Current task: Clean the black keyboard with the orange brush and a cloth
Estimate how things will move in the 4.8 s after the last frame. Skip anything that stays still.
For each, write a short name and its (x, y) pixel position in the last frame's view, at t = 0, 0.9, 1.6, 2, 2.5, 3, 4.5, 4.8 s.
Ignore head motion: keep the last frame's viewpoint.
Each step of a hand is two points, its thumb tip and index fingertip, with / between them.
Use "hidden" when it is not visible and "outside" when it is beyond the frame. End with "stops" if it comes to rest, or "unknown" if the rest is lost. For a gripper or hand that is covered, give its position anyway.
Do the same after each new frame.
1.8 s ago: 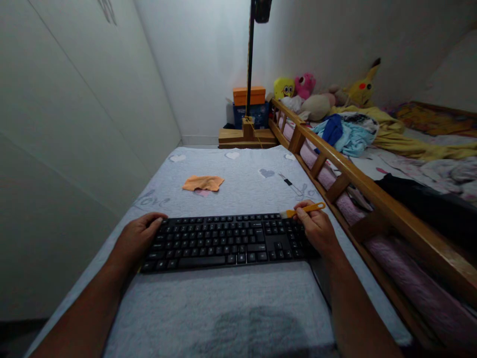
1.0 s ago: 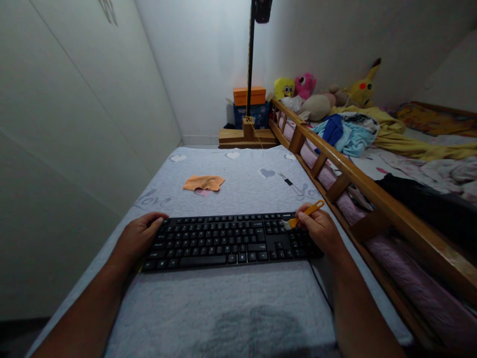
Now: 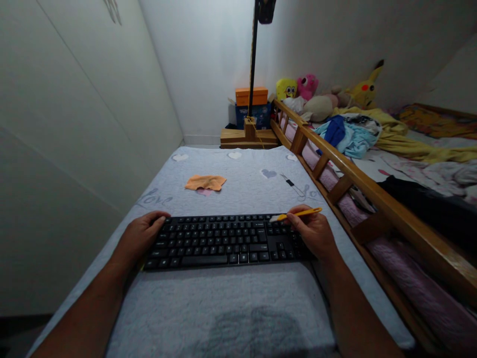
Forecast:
orange cleaning brush: (296, 214) (291, 217) (304, 214) (298, 213) (301, 216) (298, 219) (289, 221) (294, 214)
right hand: (288, 214)/(288, 217) (284, 216)/(283, 222) (296, 211)/(295, 220) (292, 212)/(288, 214) (295, 212)/(293, 221) (292, 215)/(290, 224) (283, 217)/(281, 226) (288, 212)/(284, 216)

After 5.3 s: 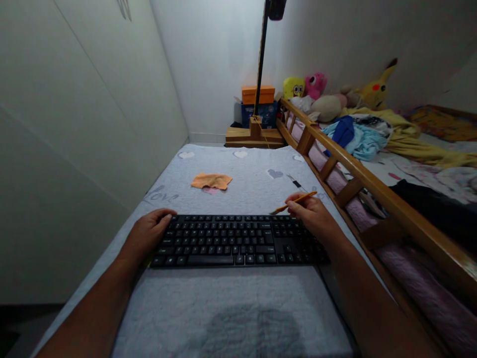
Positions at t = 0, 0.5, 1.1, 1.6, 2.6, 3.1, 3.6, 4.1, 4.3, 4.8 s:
orange cleaning brush: (294, 203) (289, 201) (289, 202) (293, 201) (291, 208) (295, 210) (305, 208) (309, 207) (306, 207) (291, 208)
right hand: (287, 203)/(286, 207) (283, 199)/(283, 204) (286, 200)/(285, 205) (290, 201)/(289, 206) (287, 208)/(286, 214) (289, 211)/(289, 217) (299, 209)/(299, 214) (305, 207)/(304, 211) (301, 208)/(297, 210) (287, 208)/(281, 209)

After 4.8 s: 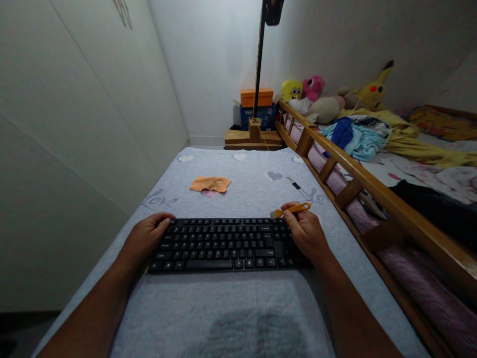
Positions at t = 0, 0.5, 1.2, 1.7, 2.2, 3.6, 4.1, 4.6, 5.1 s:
orange cleaning brush: (290, 210) (290, 219) (292, 217) (292, 221) (293, 224) (294, 234) (296, 232) (295, 236) (293, 244)
right hand: (285, 211)/(280, 211) (286, 218)/(281, 222) (288, 218)/(283, 221) (289, 221)/(284, 224) (289, 226)/(284, 230) (291, 240)/(288, 243) (293, 236)/(290, 239) (292, 242)/(287, 245) (293, 250)/(290, 252)

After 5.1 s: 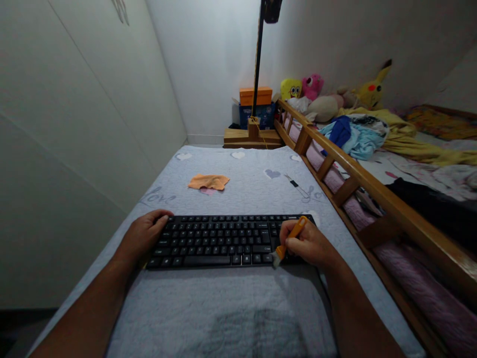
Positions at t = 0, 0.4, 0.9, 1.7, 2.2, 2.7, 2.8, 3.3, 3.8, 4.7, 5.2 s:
orange cleaning brush: (289, 240) (290, 234) (289, 238) (279, 219) (278, 223) (285, 222) (286, 222) (264, 227) (269, 225) (282, 223) (279, 221)
right hand: (289, 245)/(287, 248) (290, 239)/(286, 242) (289, 243)/(287, 245) (275, 222)/(269, 222) (277, 226)/(270, 227) (284, 225)/(277, 226) (283, 224)/(277, 225) (264, 229)/(256, 230) (270, 229)/(261, 229) (281, 226)/(275, 227) (277, 223)/(271, 226)

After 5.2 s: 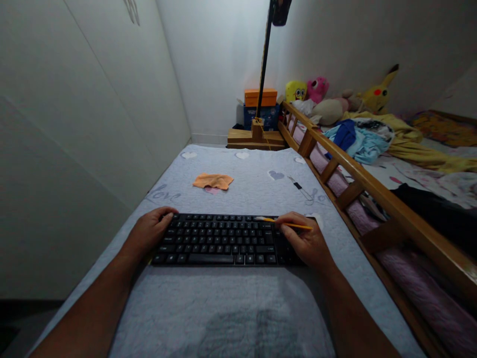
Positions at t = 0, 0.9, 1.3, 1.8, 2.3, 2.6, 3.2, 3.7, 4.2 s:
orange cleaning brush: (284, 223) (274, 226) (278, 226) (284, 224) (287, 225) (287, 225) (285, 223) (269, 227) (289, 222)
right hand: (283, 225)/(276, 227) (273, 229)/(264, 230) (279, 229)/(271, 228) (284, 227)/(275, 227) (286, 226)/(278, 228) (287, 226)/(280, 227) (281, 224)/(274, 226) (269, 230)/(261, 230) (289, 222)/(282, 225)

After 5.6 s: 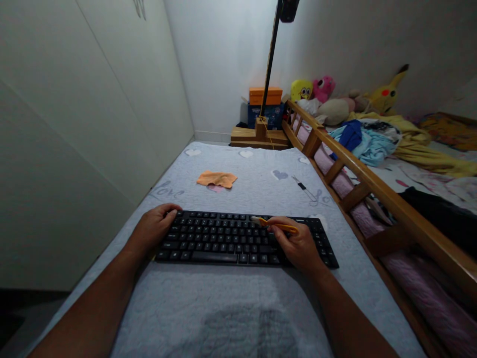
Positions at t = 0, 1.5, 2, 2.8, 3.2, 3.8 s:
orange cleaning brush: (275, 225) (276, 220) (276, 221) (283, 218) (283, 219) (292, 218)
right hand: (273, 227)/(267, 224) (274, 220)/(269, 221) (274, 220)/(270, 220) (279, 217)/(275, 219) (280, 218)/(275, 221) (289, 215)/(284, 220)

